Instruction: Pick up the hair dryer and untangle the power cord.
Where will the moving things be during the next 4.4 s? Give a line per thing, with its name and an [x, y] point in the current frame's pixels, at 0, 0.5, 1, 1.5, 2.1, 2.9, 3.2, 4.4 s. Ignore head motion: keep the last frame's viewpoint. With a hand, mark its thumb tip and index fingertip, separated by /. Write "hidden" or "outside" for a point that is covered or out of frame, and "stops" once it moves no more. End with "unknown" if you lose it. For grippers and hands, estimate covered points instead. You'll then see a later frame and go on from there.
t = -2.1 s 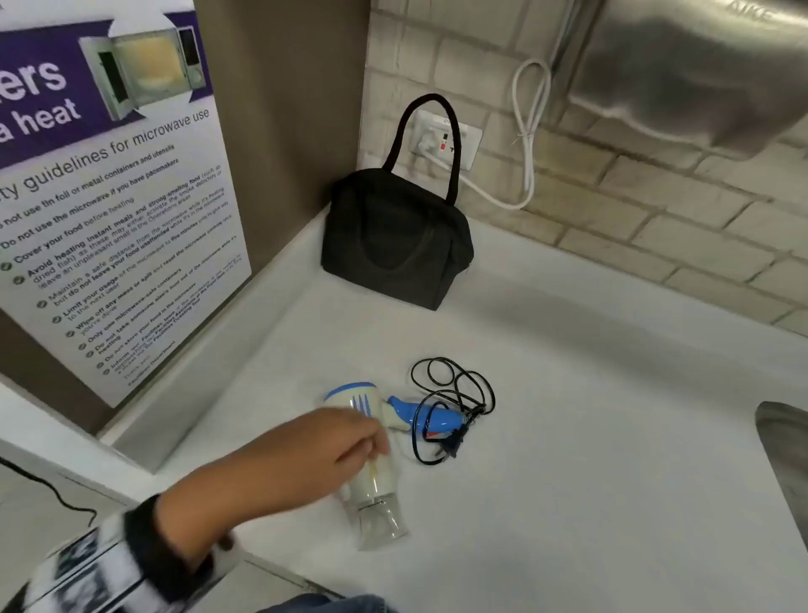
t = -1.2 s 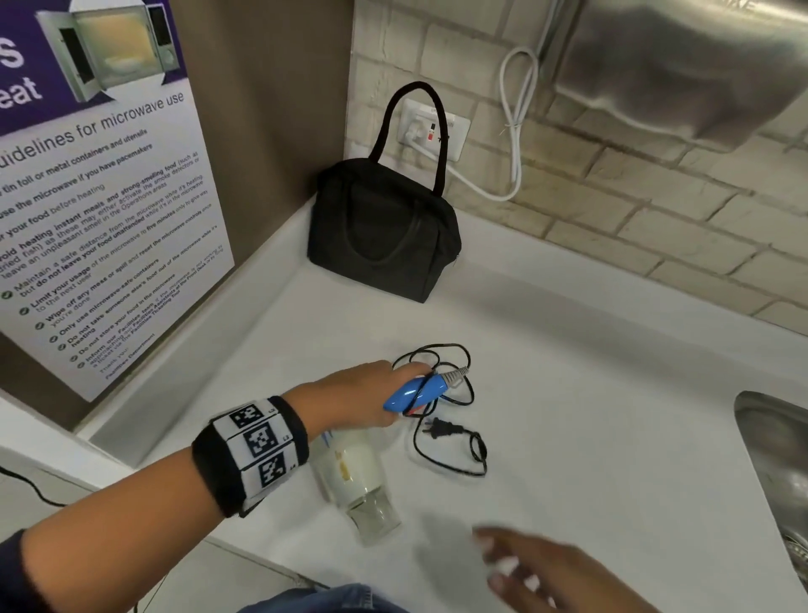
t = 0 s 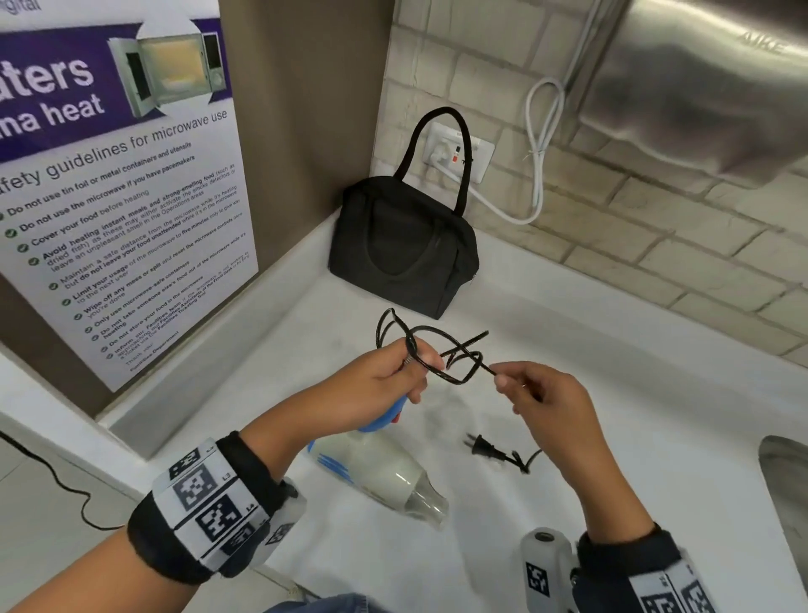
white and blue hair dryer: [369, 464] [347, 466] [340, 470] [358, 492] [360, 512] [362, 517] [364, 520] [355, 509]
black power cord with plug: [448, 358] [467, 361] [457, 372] [445, 380] [429, 360] [410, 351] [402, 320] [419, 358]
left hand: [428, 363]/[447, 368] [414, 344]/[434, 348] [387, 328]/[412, 339] [334, 340]/[352, 344] [323, 379]/[350, 364] [337, 339]/[356, 348] [360, 338]/[378, 340] [289, 379]/[295, 362]
right hand: [501, 376]/[491, 367] [536, 377]/[548, 405] [539, 402]/[544, 429] [540, 411]/[541, 432] [520, 354]/[506, 367] [490, 388]/[479, 385] [383, 358]/[359, 326] [443, 372]/[436, 378]

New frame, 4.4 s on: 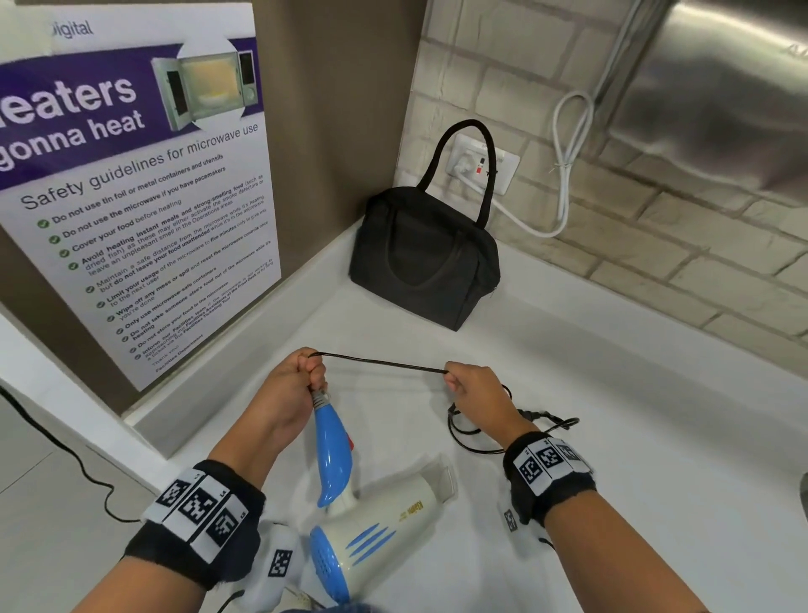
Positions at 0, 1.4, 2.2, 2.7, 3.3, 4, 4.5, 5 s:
black power cord with plug: [436, 370] [416, 387] [407, 358] [408, 349] [425, 375] [406, 360] [398, 353] [423, 351]
left hand: [306, 386]/[313, 369] [349, 404]/[369, 420] [287, 339]/[303, 351] [300, 369]/[325, 372] [400, 392]/[411, 402] [347, 361]/[363, 380] [329, 352]/[344, 370] [365, 359]/[399, 346]
right hand: [459, 386]/[452, 392] [450, 396]/[439, 404] [471, 390]/[461, 394] [470, 351]/[469, 372] [453, 388]/[441, 397] [458, 381]/[450, 391] [457, 381]/[452, 391] [470, 372]/[459, 384]

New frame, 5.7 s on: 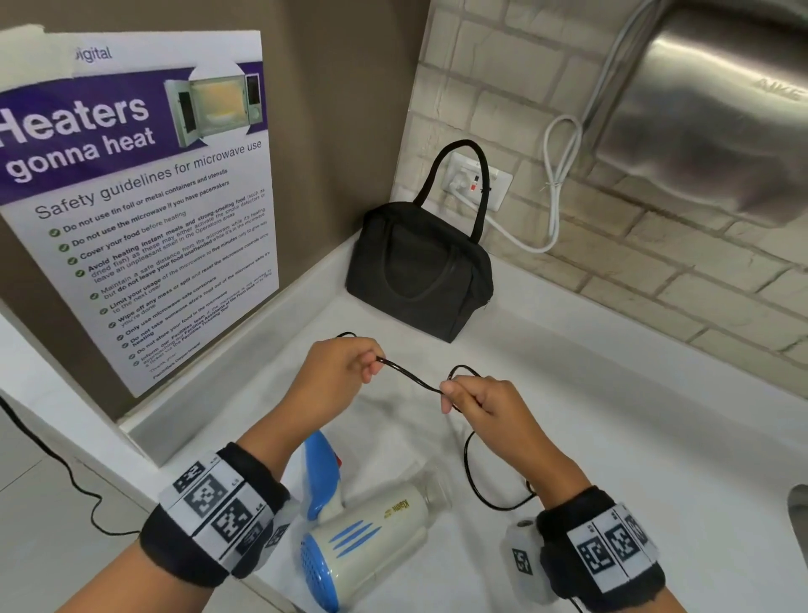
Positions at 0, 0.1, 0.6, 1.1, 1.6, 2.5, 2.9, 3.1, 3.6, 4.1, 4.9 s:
black power cord with plug: [413, 377] [409, 375] [405, 383] [398, 380] [387, 373] [342, 389] [424, 377] [424, 365] [408, 361] [300, 403] [436, 393]
left hand: [362, 362]/[384, 369] [362, 358]/[381, 366] [366, 382]/[389, 395] [353, 379]/[374, 385] [309, 353]/[327, 370] [418, 393]/[429, 412] [381, 383]/[400, 402] [368, 366]/[384, 388] [345, 373]/[372, 387] [422, 416]/[438, 406] [371, 389]/[409, 404]
right hand: [444, 385]/[444, 414] [445, 389]/[442, 414] [428, 376]/[416, 398] [458, 401]/[441, 405] [471, 410]/[460, 411] [464, 405]/[453, 411] [467, 397]/[455, 403] [476, 397]/[467, 402] [497, 393]/[486, 405] [455, 410]/[443, 419] [502, 415]/[486, 419]

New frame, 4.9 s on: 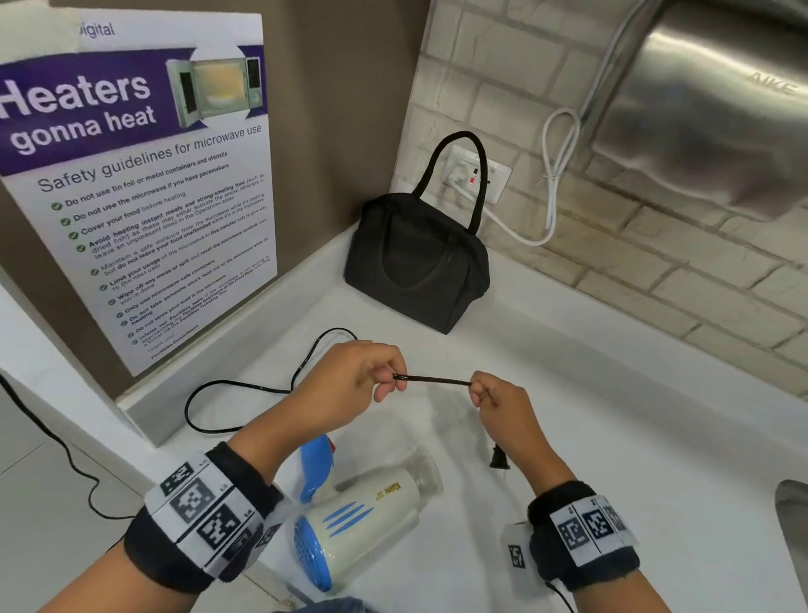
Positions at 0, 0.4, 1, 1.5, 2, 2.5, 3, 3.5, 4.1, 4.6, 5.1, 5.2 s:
black power cord with plug: [429, 379] [419, 360] [430, 363] [434, 367] [445, 375] [425, 355] [430, 356] [426, 357] [431, 358] [434, 368] [444, 373] [443, 373]
left hand: [366, 372]/[402, 387] [353, 370]/[385, 366] [392, 343]/[399, 358] [408, 358]/[413, 362] [441, 365]/[444, 373] [419, 349]/[421, 350] [425, 357]/[430, 344] [420, 357]/[426, 345] [429, 359]/[433, 336] [436, 371]/[436, 337] [431, 373]/[430, 335] [425, 366]/[426, 349]
right hand: [495, 403]/[478, 406] [488, 389]/[475, 405] [463, 383]/[450, 368] [469, 396]/[451, 369] [459, 385]/[458, 385] [475, 390]/[463, 373] [461, 374]/[442, 372] [454, 378]/[451, 369] [457, 376]/[459, 377] [449, 379]/[463, 389] [452, 382]/[451, 381] [449, 383]/[451, 385]

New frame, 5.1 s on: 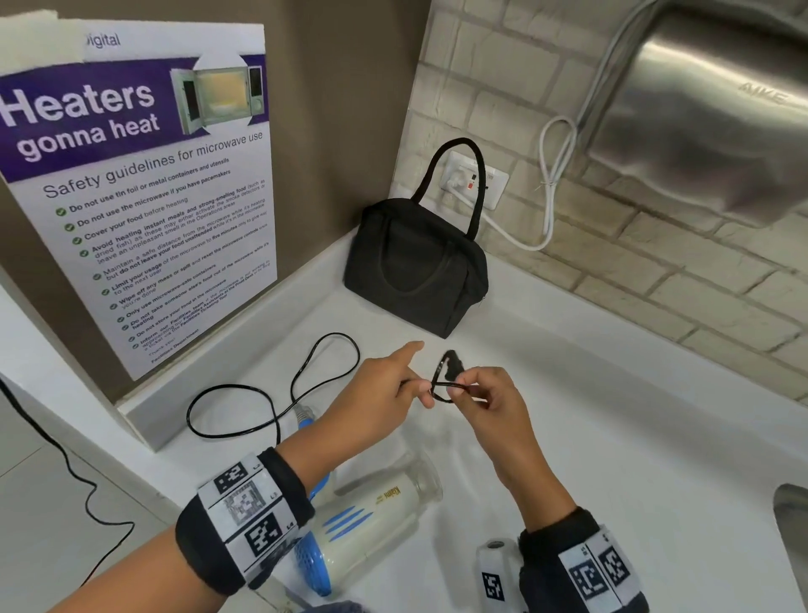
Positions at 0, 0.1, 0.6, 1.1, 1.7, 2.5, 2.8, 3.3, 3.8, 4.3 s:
black power cord with plug: [443, 377] [442, 377] [439, 400] [424, 354] [425, 394] [434, 386] [438, 372] [414, 371] [427, 392] [423, 369]
left hand: [430, 377]/[429, 339] [424, 370]/[425, 353] [422, 386]/[446, 386] [379, 340]/[391, 347] [441, 344]/[447, 346] [400, 370]/[420, 388] [382, 352]/[407, 374] [346, 345]/[362, 370] [376, 386]/[379, 408] [362, 371]/[359, 368]
right hand: [451, 386]/[450, 384] [448, 387]/[450, 389] [446, 367]/[436, 385] [480, 391]/[478, 396] [449, 340]/[423, 366] [453, 379]/[443, 400] [490, 390]/[468, 402] [482, 393]/[477, 407] [502, 388]/[509, 405] [539, 399]/[538, 389]

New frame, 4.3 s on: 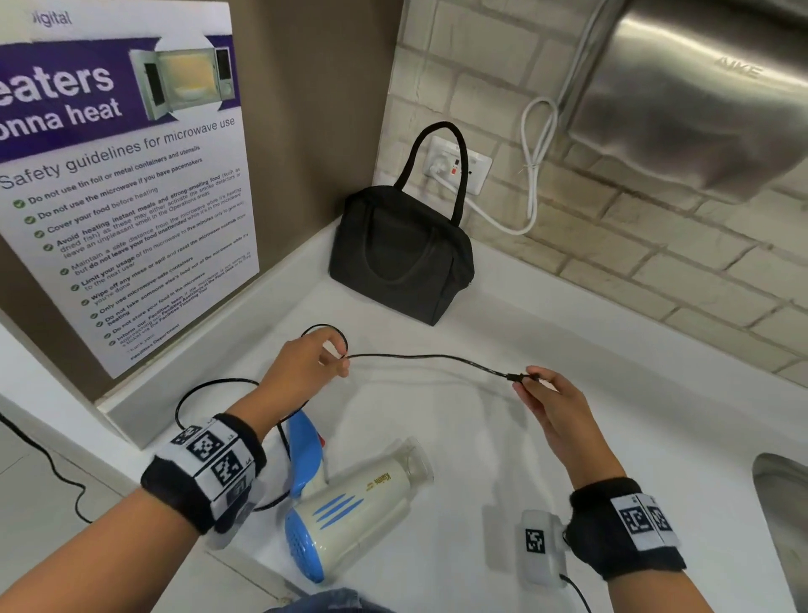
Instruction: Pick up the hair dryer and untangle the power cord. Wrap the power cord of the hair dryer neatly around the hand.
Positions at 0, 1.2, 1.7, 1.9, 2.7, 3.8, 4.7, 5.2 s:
white and blue hair dryer: [342, 502] [342, 502] [342, 502] [342, 502] [344, 504] [339, 519] [342, 522] [343, 513]
black power cord with plug: [410, 356] [333, 395] [299, 408] [376, 378] [359, 381] [382, 327] [427, 401] [391, 358]
left hand: [349, 361]/[346, 358] [308, 440]/[283, 461] [275, 444]/[256, 453] [309, 391]/[304, 415] [312, 407]/[292, 409] [335, 278]/[354, 281] [387, 271]/[418, 277] [369, 291]/[381, 264]
right hand: [526, 381]/[525, 372] [432, 391]/[443, 356] [316, 434]/[305, 383] [295, 430]/[292, 390] [417, 345]/[401, 356] [415, 330]/[388, 347] [406, 285]/[381, 287] [383, 370]/[370, 351]

